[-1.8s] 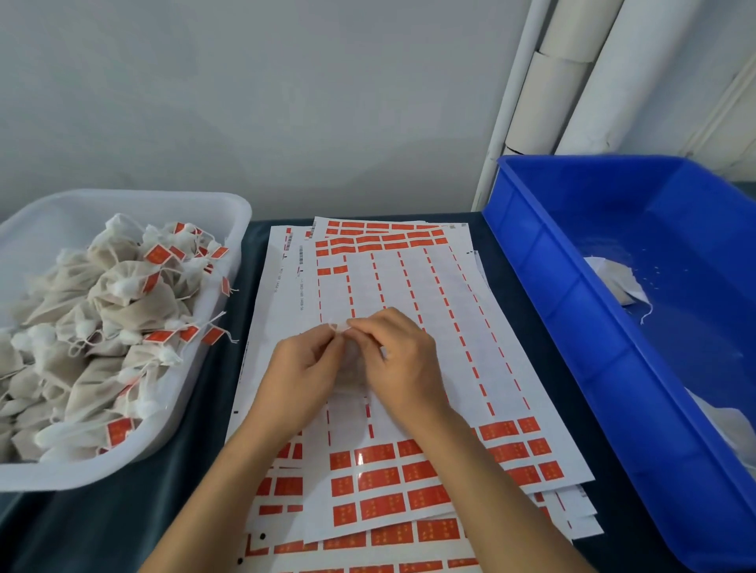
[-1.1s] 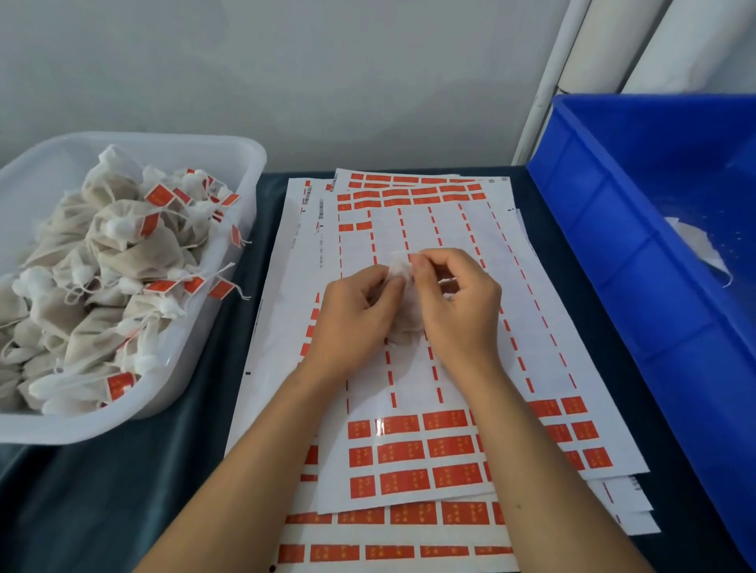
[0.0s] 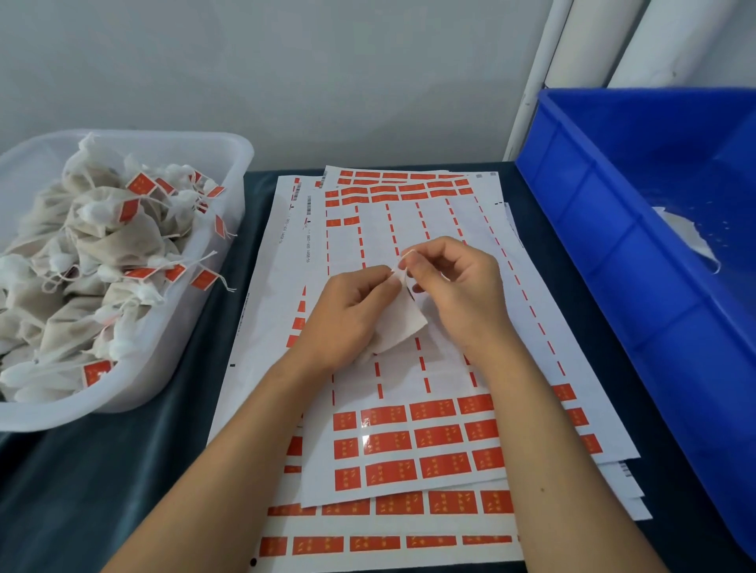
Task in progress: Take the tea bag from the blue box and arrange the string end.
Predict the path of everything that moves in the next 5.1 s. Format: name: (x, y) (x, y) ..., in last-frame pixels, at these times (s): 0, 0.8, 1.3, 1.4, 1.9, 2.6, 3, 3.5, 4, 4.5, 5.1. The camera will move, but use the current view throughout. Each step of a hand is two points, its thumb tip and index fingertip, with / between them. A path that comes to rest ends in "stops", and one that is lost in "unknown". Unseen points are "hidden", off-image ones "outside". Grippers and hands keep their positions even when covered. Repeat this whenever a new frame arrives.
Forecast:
white drawstring tea bag: (399, 319) (403, 301) (404, 299) (403, 301) (425, 293) (372, 282) (388, 287) (386, 291) (392, 295) (375, 278) (365, 281)
left hand: (395, 274)/(404, 306) (428, 301)/(412, 320) (430, 313)/(405, 309) (428, 314)/(399, 310) (421, 287)/(436, 302) (374, 250)/(401, 260) (401, 277)/(411, 304) (401, 284)/(409, 292) (403, 290)/(408, 291) (389, 262)/(393, 270) (385, 267)/(392, 279)
right hand: (414, 253)/(406, 255) (473, 233)/(461, 227) (472, 225)/(462, 221) (469, 224)/(458, 220) (484, 220)/(476, 215) (443, 247)/(432, 250) (405, 252)/(402, 254) (402, 260)/(398, 259) (407, 257)/(401, 261) (398, 271)/(390, 275) (389, 259)/(387, 256)

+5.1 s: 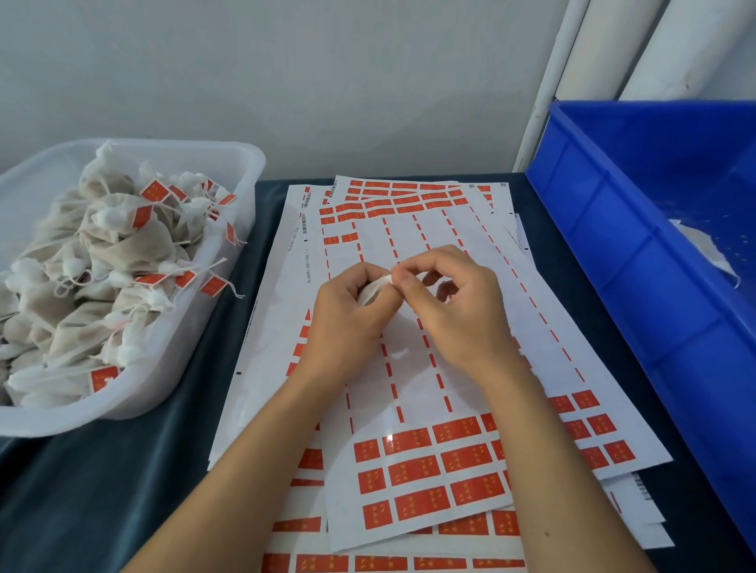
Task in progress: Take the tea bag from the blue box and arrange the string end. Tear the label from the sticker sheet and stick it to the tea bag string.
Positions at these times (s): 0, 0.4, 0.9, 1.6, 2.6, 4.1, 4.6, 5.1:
white drawstring tea bag: (374, 291) (390, 289) (382, 286) (391, 310) (389, 317) hidden hidden hidden
small red label: (344, 239) (344, 239) (344, 239) (344, 239) (344, 239) (318, 247) stops
white sticker sheet with red labels: (424, 344) (424, 344) (424, 344) (424, 344) (424, 344) (430, 301) stops
left hand: (395, 276)/(402, 289) (401, 275)/(412, 308) (389, 268)/(407, 295) (399, 277)/(418, 280) (396, 287)/(414, 295) (300, 271)/(310, 273) (301, 269)/(315, 267) (307, 269)/(318, 272)
right hand: (400, 268)/(397, 266) (410, 265)/(408, 264) (399, 285)/(402, 273) (441, 259)/(446, 258) (429, 269)/(434, 268) (308, 241)/(343, 243) (314, 240)/(346, 234) (319, 238)/(348, 234)

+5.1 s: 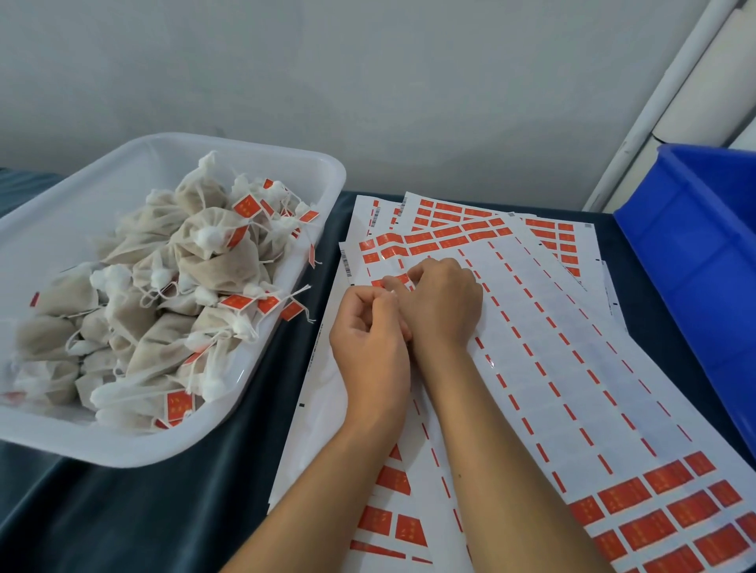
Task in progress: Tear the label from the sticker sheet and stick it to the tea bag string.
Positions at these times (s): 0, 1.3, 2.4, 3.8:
small red label: (395, 280) (385, 282) (386, 282) (377, 285)
right hand: (391, 264)/(418, 261) (395, 264)/(413, 261) (397, 267)/(413, 264) (366, 273)/(382, 261)

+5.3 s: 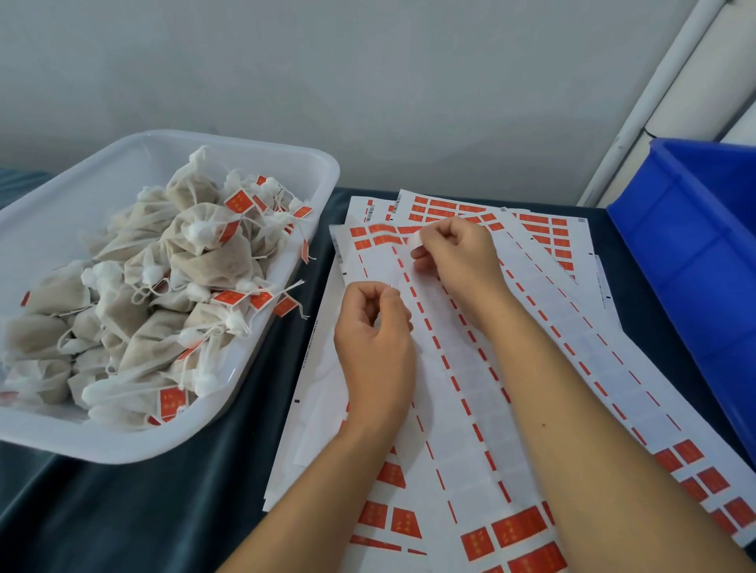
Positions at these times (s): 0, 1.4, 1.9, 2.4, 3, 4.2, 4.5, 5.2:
white drawstring tea bag: hidden (439, 344) (440, 346) (441, 347) (448, 379) (445, 382) (447, 386) (449, 391)
small red label: (416, 245) (498, 309) (567, 294) (497, 311) (490, 309) (474, 310) (486, 325) (486, 324)
white sticker sheet with red labels: (475, 358) (550, 426) stops
left hand: (385, 293)/(398, 297) (469, 310)/(480, 319) (474, 311)/(486, 320) (472, 311)/(487, 322) (465, 311)/(484, 327) (471, 308)/(479, 322) (484, 322)/(487, 340) (484, 319)/(489, 336)
right hand: (427, 227)/(418, 239) (506, 313)/(498, 307) (565, 295)/(555, 289) (499, 315)/(489, 311) (492, 314)/(491, 311) (506, 312)/(504, 315) (517, 313)/(511, 318) (513, 312)/(499, 303)

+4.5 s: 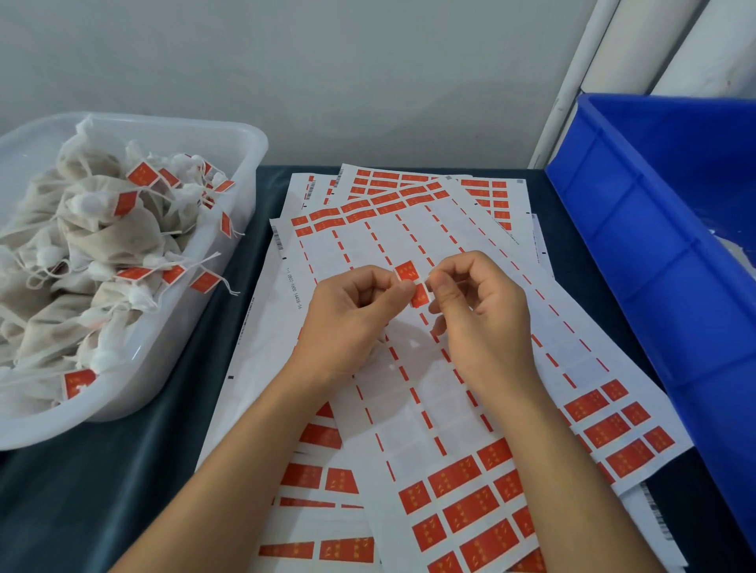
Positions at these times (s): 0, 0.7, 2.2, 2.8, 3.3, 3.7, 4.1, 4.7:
white drawstring tea bag: (377, 346) (378, 350) (380, 346) (385, 315) (377, 346) (380, 360) stops
left hand: (409, 280)/(413, 297) (408, 276)/(414, 293) (408, 279)/(409, 289) (423, 285)/(422, 271) (404, 273)/(415, 274) (401, 276)/(416, 276) stops
right hand: (438, 267)/(433, 273) (434, 267)/(420, 259) (425, 276)/(421, 281) (434, 281)/(423, 263) (419, 284)/(417, 268) (417, 285)/(416, 280) (419, 286)/(418, 284) (417, 288)/(415, 290)

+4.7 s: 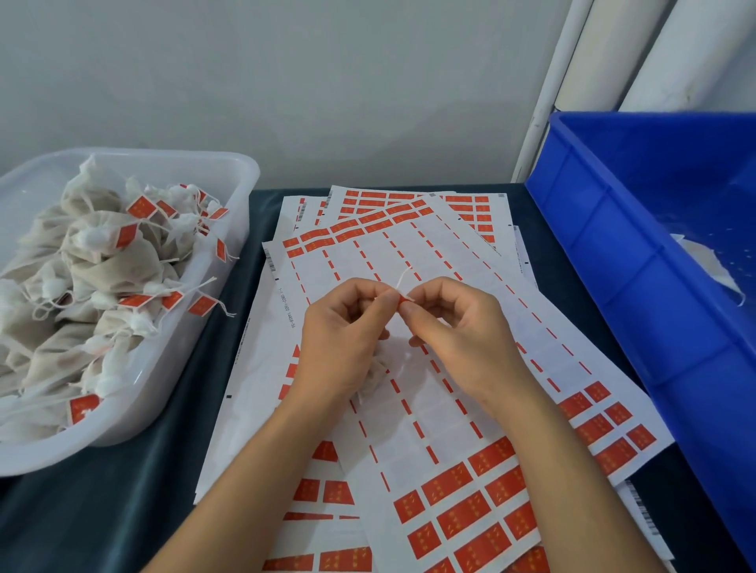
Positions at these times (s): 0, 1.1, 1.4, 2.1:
white drawstring tea bag: (373, 373) (376, 374) (379, 372) (339, 346)
left hand: (390, 288)/(402, 296) (397, 300)/(404, 305) (391, 297)/(400, 304) (356, 327)/(358, 326)
right hand: (404, 302)/(402, 304) (415, 294)/(412, 294) (411, 291)/(407, 290) (400, 291)/(396, 290)

